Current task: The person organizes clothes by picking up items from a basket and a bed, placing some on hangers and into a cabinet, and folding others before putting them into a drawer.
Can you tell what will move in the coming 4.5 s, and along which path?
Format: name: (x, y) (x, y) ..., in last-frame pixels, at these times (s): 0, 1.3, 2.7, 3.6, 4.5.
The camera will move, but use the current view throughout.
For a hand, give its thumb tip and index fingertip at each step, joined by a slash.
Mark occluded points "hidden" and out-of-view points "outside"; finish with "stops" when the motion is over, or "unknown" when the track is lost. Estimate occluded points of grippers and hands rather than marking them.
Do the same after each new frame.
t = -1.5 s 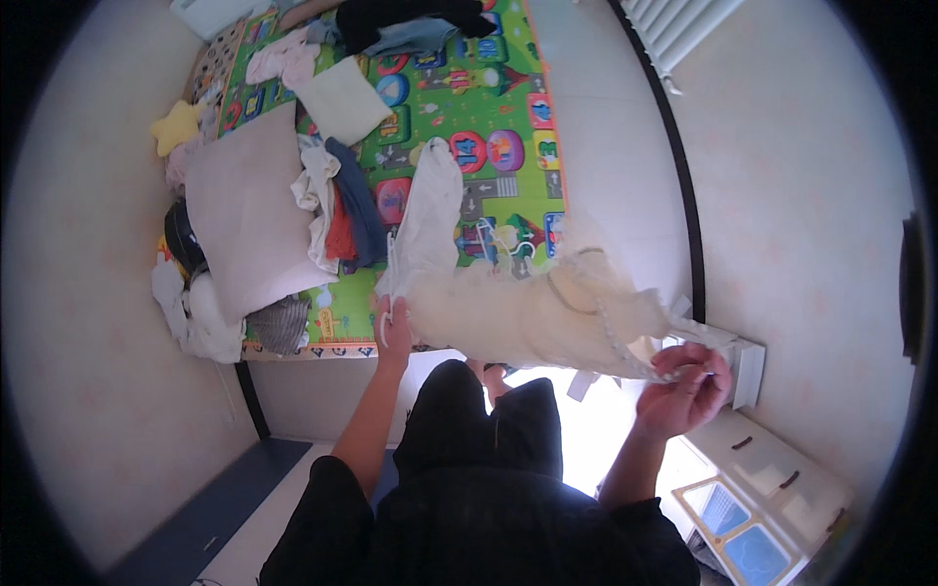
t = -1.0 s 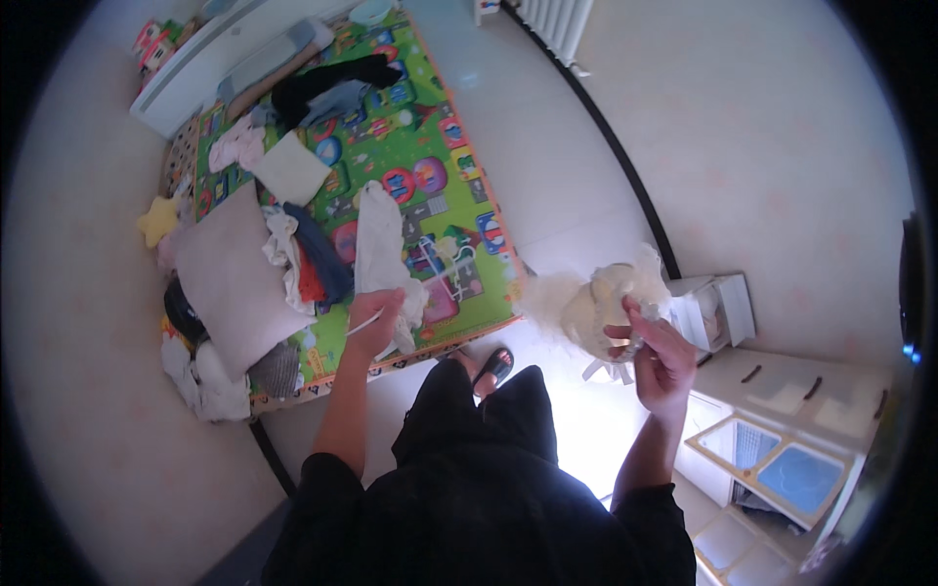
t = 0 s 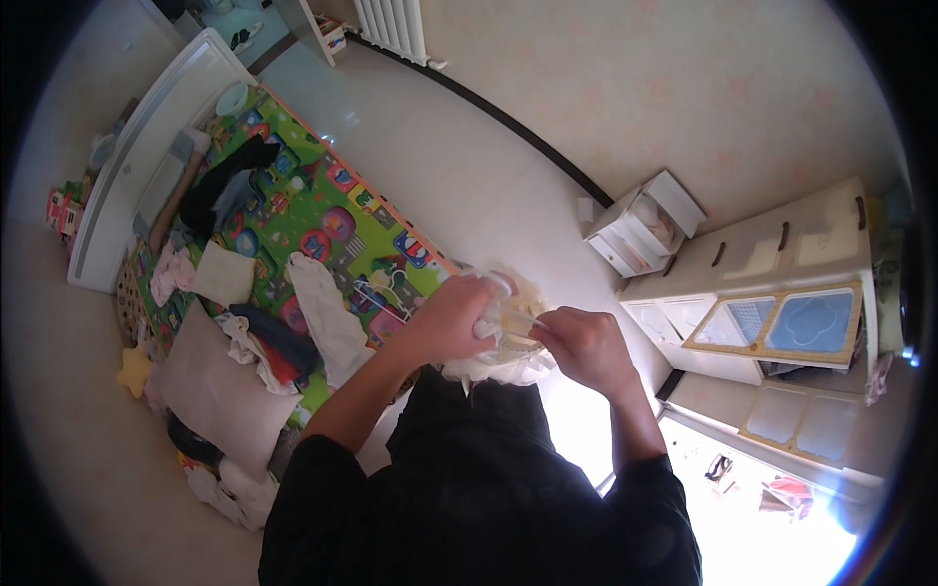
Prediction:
cream tulle dress on a hanger: (510, 325) (628, 395) (760, 441) (800, 356) (804, 355)
small white underwear: (484, 328) (560, 355) (737, 422) (734, 383) hidden
left hand: (491, 332)/(509, 299) (617, 338)/(610, 348) (750, 419)/(758, 409) (762, 369)/(770, 334) (784, 363)/(788, 332)
right hand: (538, 334)/(543, 326) (665, 462)/(668, 457) (761, 467)/(760, 460) (833, 359)/(832, 350) (846, 343)/(845, 338)

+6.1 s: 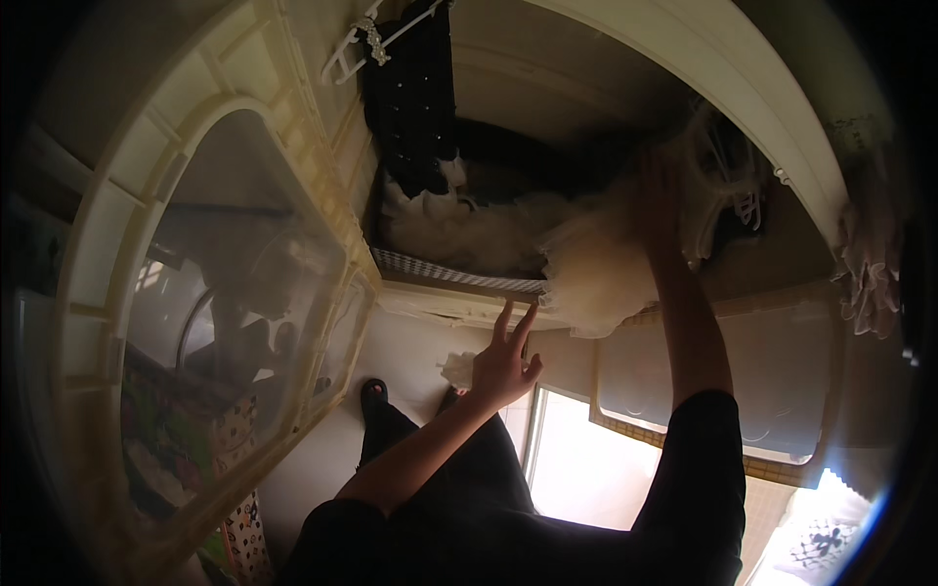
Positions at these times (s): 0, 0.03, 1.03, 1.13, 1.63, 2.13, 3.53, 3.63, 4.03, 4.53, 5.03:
cream tulle dress on a hanger: (623, 249) (622, 248) (656, 212) (658, 211) (656, 214) (653, 218) (643, 215) stops
small white underwear: (459, 369) (457, 374) (435, 386) (436, 384) (436, 367) (443, 358) (471, 378) (461, 387) (366, 465) (234, 514) (219, 544)
left hand: (535, 357)/(534, 303) (534, 360)/(530, 307) (501, 361)/(489, 313) (501, 361)/(490, 315) (500, 357)/(488, 315) (513, 327)/(506, 280) (437, 333)/(460, 310) (416, 357)/(439, 330) (347, 470)/(341, 454) (243, 544)/(228, 532) (223, 561)/(221, 556)
right hand: (623, 184)/(637, 150) (619, 183)/(633, 150) (602, 235)/(609, 216) (595, 227)/(605, 208) (578, 212)/(582, 194) (586, 252)/(584, 226) (473, 407)/(475, 356) (463, 409)/(462, 369) (406, 464)/(384, 439) (266, 494)/(257, 495) (199, 511)/(194, 508)

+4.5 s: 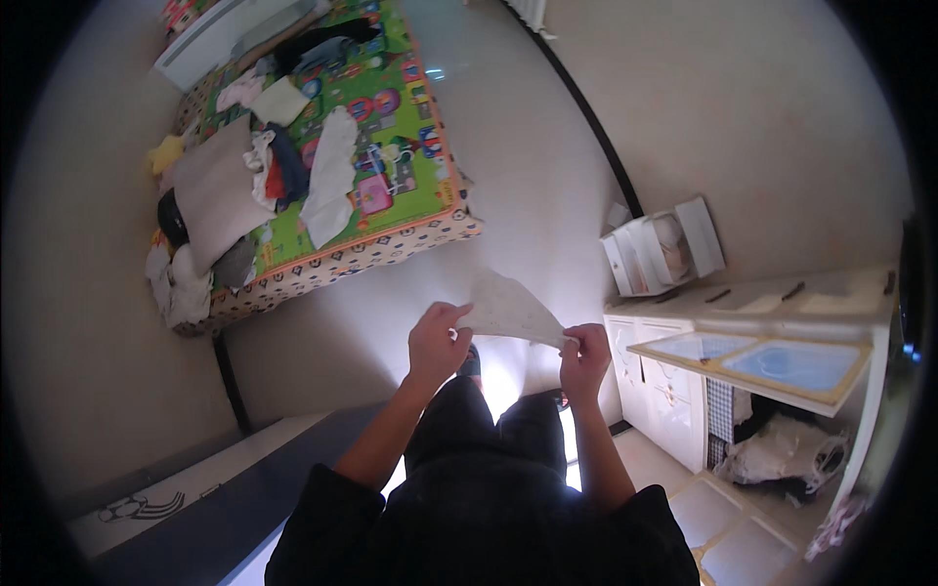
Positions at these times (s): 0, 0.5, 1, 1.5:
small white underwear: (510, 312) (424, 295) (382, 211) (366, 179)
left hand: (465, 330)/(470, 307) (380, 299)/(385, 294) (342, 234)/(342, 236) (327, 209)/(325, 206)
right hand: (571, 342)/(567, 335) (476, 267)/(474, 259) (430, 198)/(436, 199) (402, 169)/(398, 165)

